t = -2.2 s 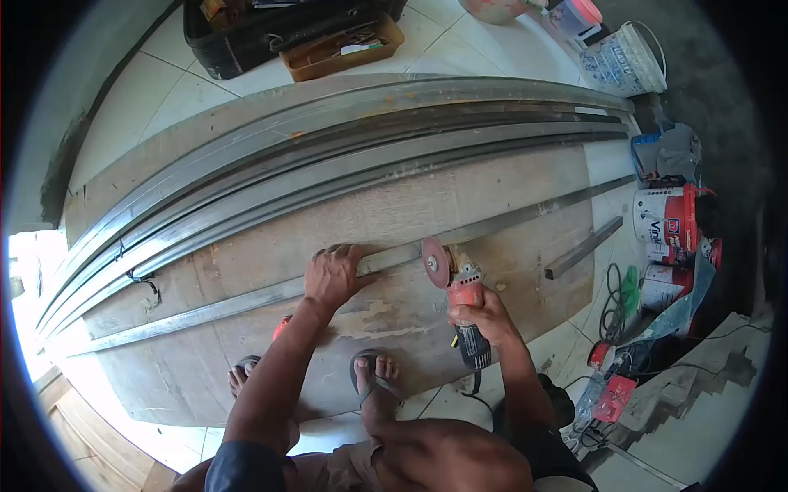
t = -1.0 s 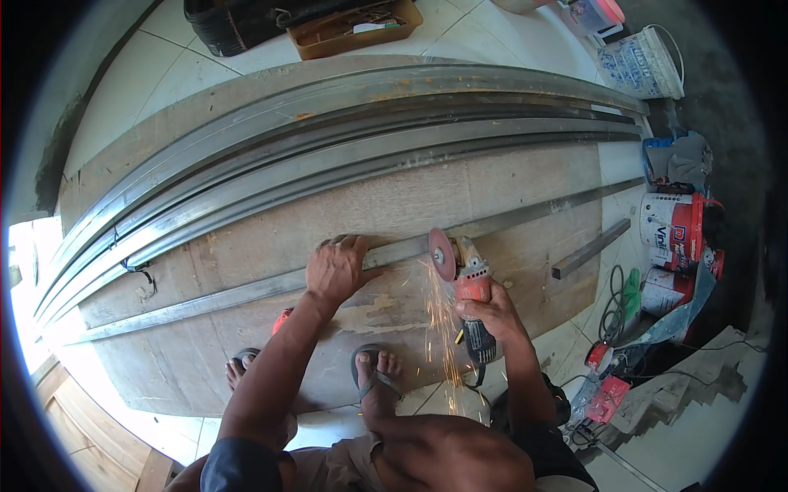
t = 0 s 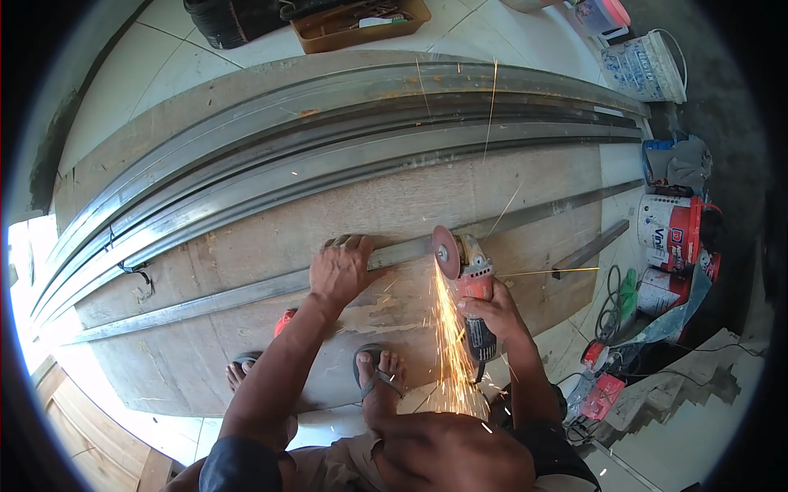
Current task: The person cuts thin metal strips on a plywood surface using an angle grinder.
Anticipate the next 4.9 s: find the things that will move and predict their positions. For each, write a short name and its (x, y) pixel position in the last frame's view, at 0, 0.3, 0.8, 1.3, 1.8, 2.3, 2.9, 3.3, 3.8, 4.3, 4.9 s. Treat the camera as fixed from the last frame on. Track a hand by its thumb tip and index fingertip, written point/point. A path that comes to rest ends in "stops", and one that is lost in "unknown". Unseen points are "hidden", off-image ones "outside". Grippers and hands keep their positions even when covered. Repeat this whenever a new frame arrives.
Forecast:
red and black angle grinder: (475, 285) (475, 282) (473, 277) (473, 281) (473, 285) (474, 286) (474, 283) (474, 287) (473, 293) (473, 288) (467, 300)
right hand: (461, 304)/(464, 284) (460, 299)/(464, 281) (460, 296)/(463, 275) (460, 299)/(465, 279) (459, 304)/(462, 284) (461, 304)/(463, 284) (459, 303)/(461, 284) (459, 306)/(464, 282) (462, 311)/(464, 290) (461, 303)/(463, 281) (455, 316)/(459, 300)

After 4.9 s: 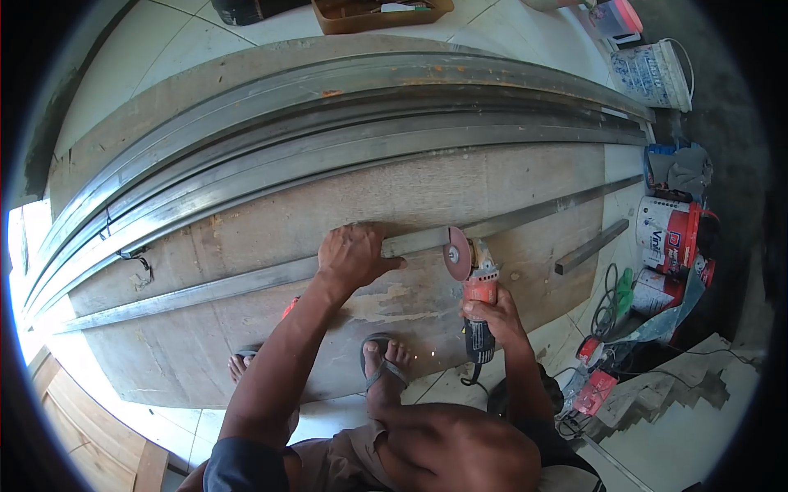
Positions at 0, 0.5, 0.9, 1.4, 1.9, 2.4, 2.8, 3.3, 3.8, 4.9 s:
red and black angle grinder: (479, 290) (520, 330) (545, 363) (565, 368) (546, 346) (556, 344) (556, 343) (559, 343) (559, 349) (598, 370)
long rectangular metal tube: (271, 277) (263, 272) (256, 279) (294, 256) (294, 256) (294, 256) (285, 265) (304, 228) (402, 175) (385, 195)
left hand: (401, 265)/(378, 244) (404, 270)/(386, 238) (440, 294)/(429, 262) (478, 391)/(449, 354) (471, 370)/(473, 340) (510, 294)/(528, 267) (409, 329)/(423, 303) (353, 275)/(331, 249) (443, 246)/(456, 201) (381, 248)/(389, 215)
right hand: (467, 306)/(470, 290) (516, 330)/(496, 307) (516, 342)/(493, 323) (515, 343)/(501, 325) (494, 334)/(504, 333) (506, 329)/(518, 336) (497, 334)/(524, 339) (490, 343)/(520, 347) (484, 347)/(514, 353) (469, 338)/(485, 317)

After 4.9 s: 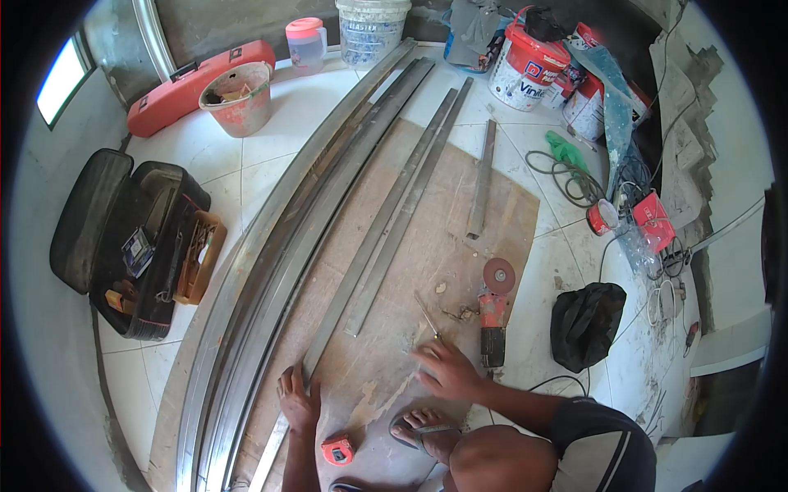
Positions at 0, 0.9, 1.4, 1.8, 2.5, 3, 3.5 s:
long rectangular metal tube: (323, 338) (319, 364) (318, 357) (320, 355) (322, 348) (311, 380) (317, 350)
medium-length cut metal tube: (409, 209) (398, 231) (403, 230) (401, 230) (402, 227) (391, 218) (393, 209)
left hand: (319, 380)/(300, 363) (304, 411)/(287, 397) (324, 412)/(296, 391) (350, 378)/(333, 362) (352, 371)/(338, 360) (338, 357)/(325, 345) (332, 355)/(319, 341)
right hand: (421, 375)/(415, 353) (368, 323)/(350, 319) (369, 323)/(358, 318) (370, 307)/(363, 301) (381, 284)/(380, 283) (369, 274)/(366, 272) (365, 264)/(365, 264)

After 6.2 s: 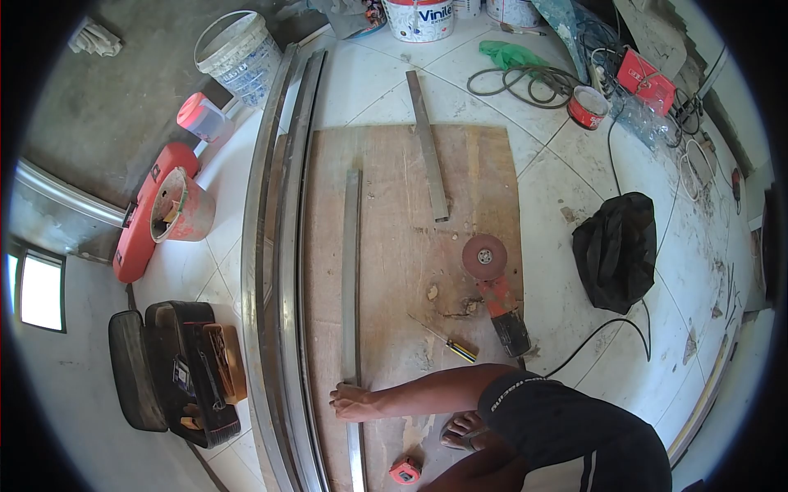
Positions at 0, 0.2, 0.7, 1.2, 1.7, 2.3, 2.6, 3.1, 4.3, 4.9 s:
long rectangular metal tube: hidden hidden (355, 441) (349, 306) (345, 332) (350, 344) (348, 341) (346, 334) (331, 438) outside
medium-length cut metal tube: hidden hidden (348, 259) (351, 238) (348, 254) (350, 260) (348, 257) (349, 255) (327, 286) (316, 458)

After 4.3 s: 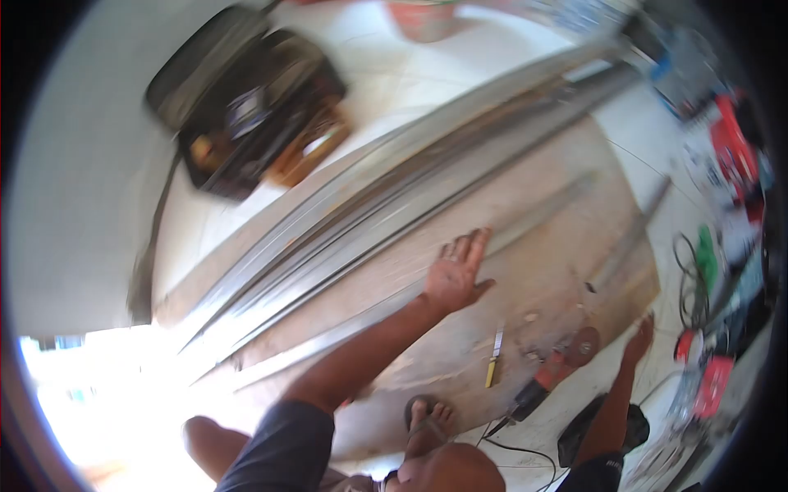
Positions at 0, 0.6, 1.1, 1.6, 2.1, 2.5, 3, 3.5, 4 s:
long rectangular metal tube: (345, 330) (233, 380) (230, 383) (233, 383) (232, 382) (250, 374) (278, 363) (302, 352) (325, 340)
medium-length cut metal tube: (511, 231) (305, 339) (296, 346) (299, 345) (300, 340) (333, 320) (407, 293) (460, 267) (492, 247)
left hand: (488, 286)/(482, 230) (199, 396)/(188, 378) (208, 401)/(199, 388) (206, 398)/(200, 389) (206, 400)/(199, 389) (206, 400)/(201, 389) (211, 398)/(207, 388) (225, 393)/(220, 383) (241, 388)/(236, 375)
right hand: (641, 326)/(648, 317) (288, 377)/(274, 364) (290, 370)/(277, 354) (290, 369)/(280, 357) (293, 364)/(284, 348) (302, 351)/(301, 346) (322, 343)/(324, 336) (369, 329)/(362, 315) (407, 308)/(400, 297)

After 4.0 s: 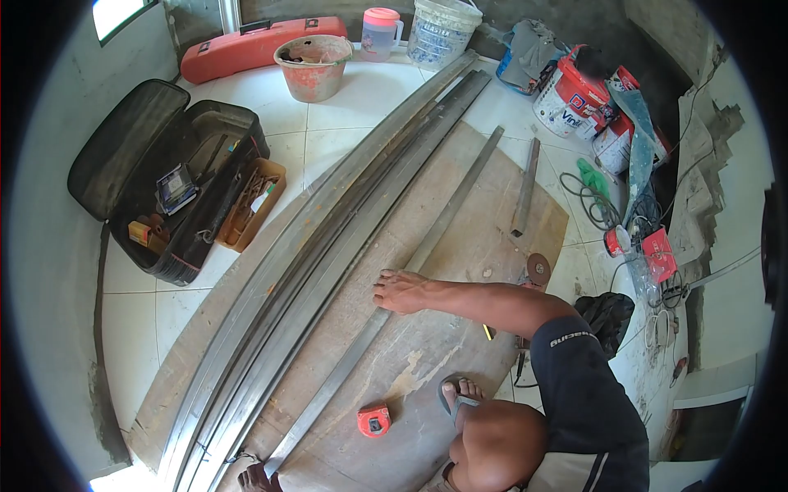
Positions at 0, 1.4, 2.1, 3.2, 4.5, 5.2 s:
long rectangular metal tube: (339, 373) (390, 308) (339, 380) (321, 401) (378, 330) (379, 326)
medium-length cut metal tube: (441, 224) (468, 191) (445, 219) (420, 253) (465, 195) (467, 197)
left hand: (276, 474)/(263, 462) (342, 392)/(329, 382) (335, 405)/(319, 392) (318, 427)/(299, 409) (383, 334)/(378, 318) (387, 334)/(379, 316)
right hand: (396, 306)/(385, 301) (455, 226)/(444, 223) (469, 277)/(460, 251) (383, 342)/(365, 329) (455, 194)/(482, 185) (454, 195)/(482, 182)

